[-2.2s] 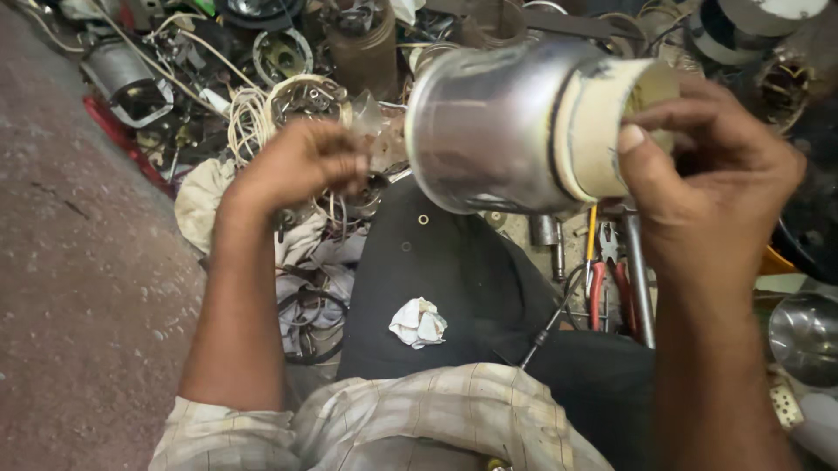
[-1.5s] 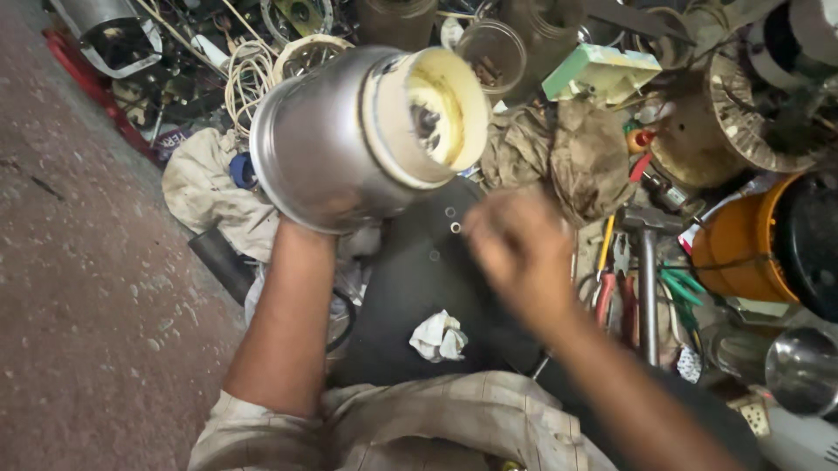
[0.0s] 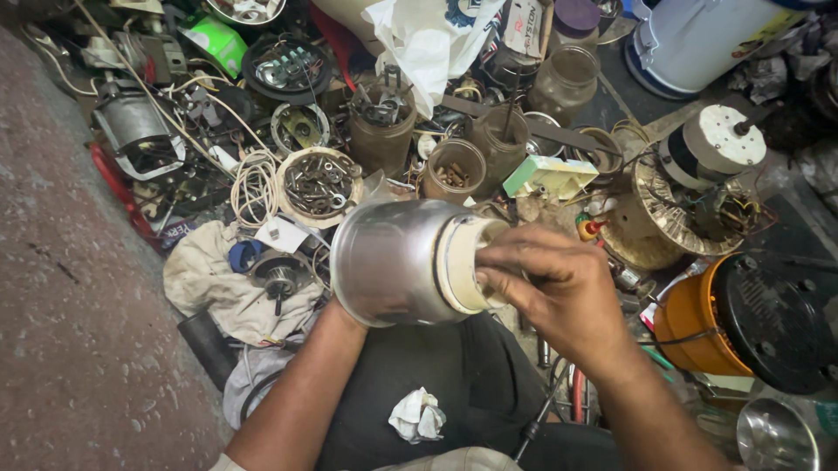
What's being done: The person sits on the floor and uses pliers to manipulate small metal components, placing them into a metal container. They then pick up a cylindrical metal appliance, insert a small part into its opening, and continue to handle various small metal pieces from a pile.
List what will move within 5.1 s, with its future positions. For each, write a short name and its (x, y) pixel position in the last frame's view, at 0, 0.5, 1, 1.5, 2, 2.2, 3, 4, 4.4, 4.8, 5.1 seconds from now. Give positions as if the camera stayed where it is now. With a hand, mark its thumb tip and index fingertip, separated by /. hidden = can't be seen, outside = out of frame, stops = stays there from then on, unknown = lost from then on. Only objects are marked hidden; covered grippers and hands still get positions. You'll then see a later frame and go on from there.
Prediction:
steel mixer jar with cream base: (416, 263) (399, 251) (347, 226) (353, 233) (384, 258) (399, 265) (401, 265) (343, 209) (362, 231) (447, 238) (504, 294)
small brass washer: (436, 307) (436, 307) (436, 307) (466, 288) (508, 261) (485, 252) hidden hidden hidden hidden hidden
round yellowish plastic coupler: (493, 300) (493, 300) (493, 300) (493, 300) (493, 300) (493, 300) (493, 300) (493, 300) (496, 291) (512, 297) (528, 302)
left hand: (437, 258)/(441, 221) (418, 239)/(420, 204) (347, 196)/(349, 162) (348, 202)/(352, 169) (398, 243)/(402, 208) (416, 255)/(421, 218) (423, 254)/(427, 215) (438, 228)/(434, 191) (458, 229)/(453, 196) (474, 228)/(468, 196) (489, 225)/(484, 190)
right hand: (483, 278)/(483, 255) (559, 240)/(559, 226) (447, 303)/(446, 292) (464, 297)/(466, 294) (524, 269)/(526, 263) (492, 272)/(495, 252) (471, 284)/(472, 259) (571, 350)/(565, 347) (501, 298)/(508, 280) (569, 296)/(570, 291) (706, 341)/(683, 311)

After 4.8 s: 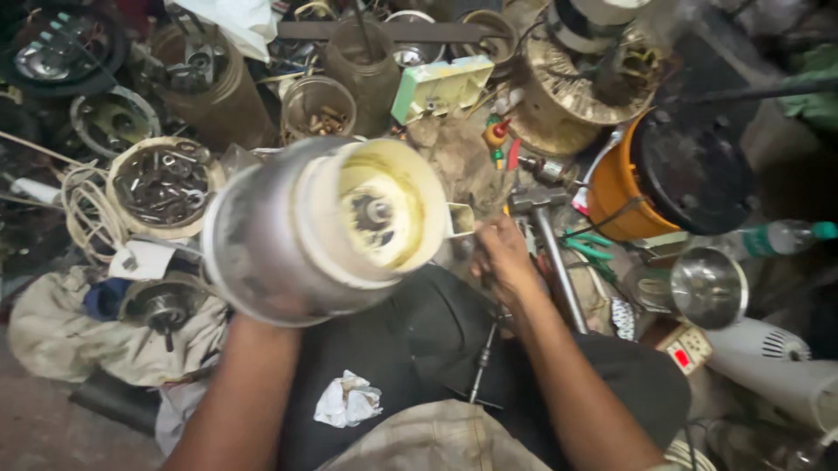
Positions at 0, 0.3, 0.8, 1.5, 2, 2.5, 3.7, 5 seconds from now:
steel mixer jar with cream base: (321, 229) (403, 263) (161, 216) (81, 293) (192, 278) (441, 279) (476, 294) (495, 297)
round yellowish plastic coupler: (428, 254) (439, 262) (469, 282) (368, 309) (491, 280) (723, 419) (666, 411) (668, 397)
left hand: (341, 209)/(328, 172) (355, 201)/(340, 160) (247, 238)/(215, 184) (92, 323)/(14, 266) (185, 272)/(140, 200) (458, 278)/(456, 205) (513, 311)/(522, 239) (538, 327)/(550, 247)
right hand: (481, 229)/(483, 223) (601, 241)/(578, 215) (488, 243)/(453, 250) (420, 271)/(391, 269) (557, 250)/(516, 230) (649, 308)/(656, 248) (617, 358)/(604, 321) (625, 357)/(608, 319)

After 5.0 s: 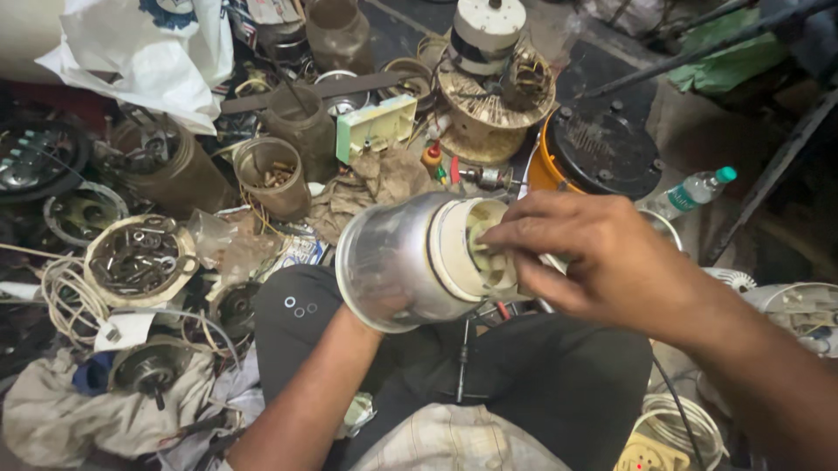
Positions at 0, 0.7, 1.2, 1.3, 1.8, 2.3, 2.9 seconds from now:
left hand: (462, 277)/(459, 207) (452, 257)/(453, 200) (425, 236)/(445, 198) (421, 238)/(445, 198) (455, 276)/(457, 213) (429, 279)/(451, 211) (437, 244)/(455, 204)
right hand: (513, 269)/(487, 237) (508, 256)/(493, 224) (500, 252)/(491, 206) (502, 256)/(492, 208) (510, 266)/(494, 241) (508, 266)/(488, 238) (584, 241)/(548, 225)

